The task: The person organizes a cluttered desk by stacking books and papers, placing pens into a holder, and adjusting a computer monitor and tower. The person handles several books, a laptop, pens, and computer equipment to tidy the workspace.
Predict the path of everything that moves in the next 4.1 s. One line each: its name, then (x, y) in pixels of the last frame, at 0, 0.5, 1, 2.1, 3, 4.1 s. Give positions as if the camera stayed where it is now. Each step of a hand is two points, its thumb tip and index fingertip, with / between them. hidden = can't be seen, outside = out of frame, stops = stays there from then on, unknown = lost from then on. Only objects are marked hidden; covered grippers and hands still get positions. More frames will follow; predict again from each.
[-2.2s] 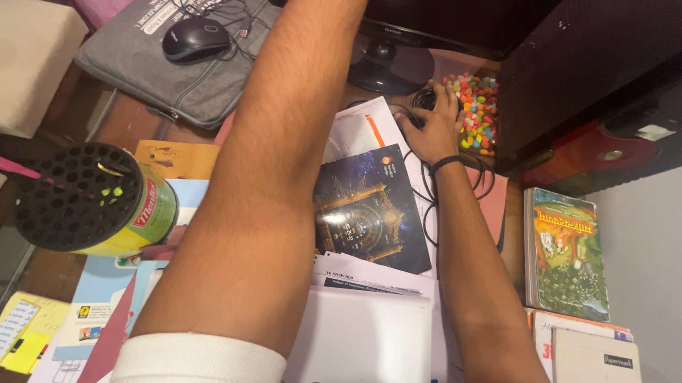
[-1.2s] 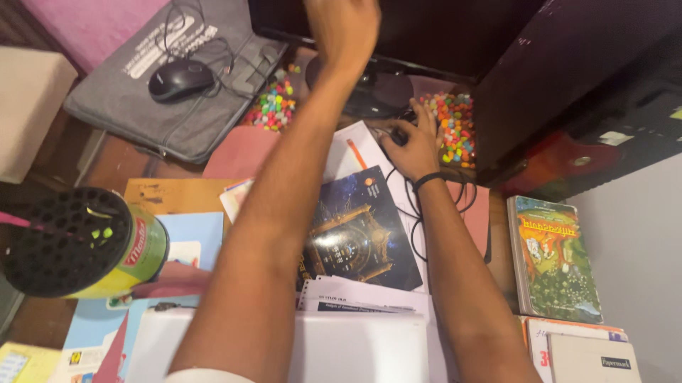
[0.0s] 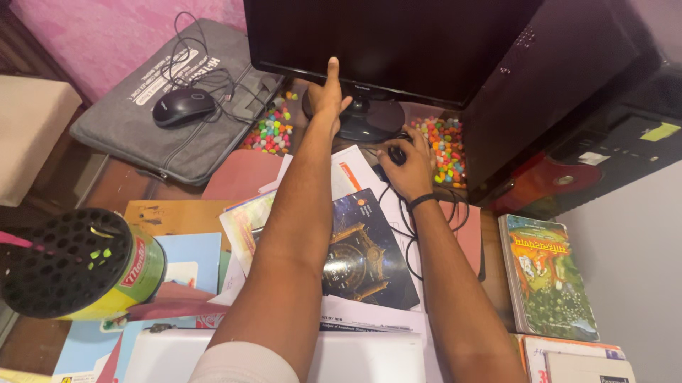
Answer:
black computer monitor: (384, 43) (376, 45) (368, 44) (363, 46) (366, 55) (363, 52)
left hand: (334, 59)/(325, 81) (333, 53)/(319, 83) (335, 71)/(334, 82) (345, 88)/(316, 76) (350, 89)/(320, 74) (360, 76)/(352, 98)
right hand: (380, 154)/(387, 147) (380, 154)/(386, 148) (408, 135)/(416, 129) (440, 105)/(446, 110) (438, 108)/(446, 113) (421, 159)/(423, 154)

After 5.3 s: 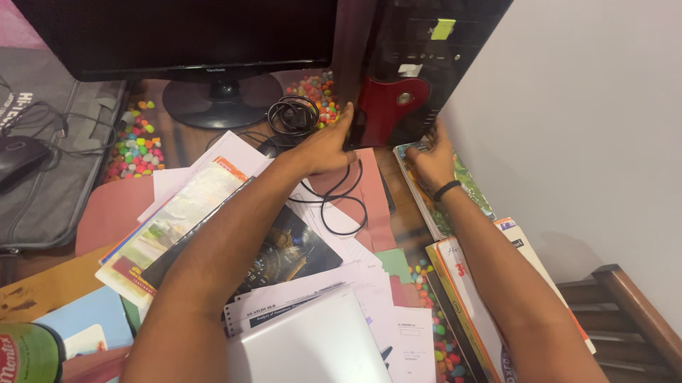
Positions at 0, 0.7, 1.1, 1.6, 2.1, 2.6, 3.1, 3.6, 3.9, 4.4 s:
black and red computer tower: (410, 66) (406, 69) (406, 67) (399, 68) (400, 70) (399, 73) (398, 73) (400, 73) (389, 84) (389, 84)
coiled black cable: (292, 117) (292, 117) (292, 117) (292, 117) (292, 117) (292, 117) (292, 117) (292, 117) (292, 117) (307, 121)
left hand: (356, 158)/(348, 100) (348, 150)/(343, 103) (347, 139)/(342, 108) (343, 138)/(331, 95) (346, 148)/(334, 97) (343, 155)/(333, 96) (342, 152)/(333, 94) (341, 153)/(335, 96) (346, 122)/(335, 97) (304, 122)/(299, 104)
right hand: (408, 151)/(426, 112) (407, 155)/(426, 116) (408, 153)/(430, 114) (404, 171)/(426, 118) (408, 170)/(428, 120) (407, 169)/(429, 119) (408, 168)/(424, 122) (408, 169)/(425, 123) (404, 168)/(426, 123) (392, 160)/(402, 165)

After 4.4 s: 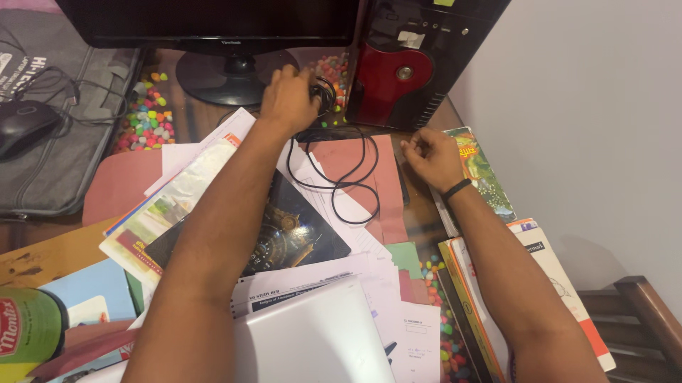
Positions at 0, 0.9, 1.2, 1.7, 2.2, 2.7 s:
coiled black cable: (318, 99) (303, 98) stops
dark booklet with gold artwork: (277, 232) (277, 232) (277, 232) (250, 216) (280, 178) (292, 331)
left hand: (315, 99)/(310, 80) (305, 149)/(303, 148) (256, 324)/(253, 309) outside outside outside
right hand: (405, 144)/(415, 149) (394, 145)/(392, 140) (363, 162)/(365, 159) (313, 222)/(320, 212) (363, 192)/(370, 184) (386, 344)/(380, 298)

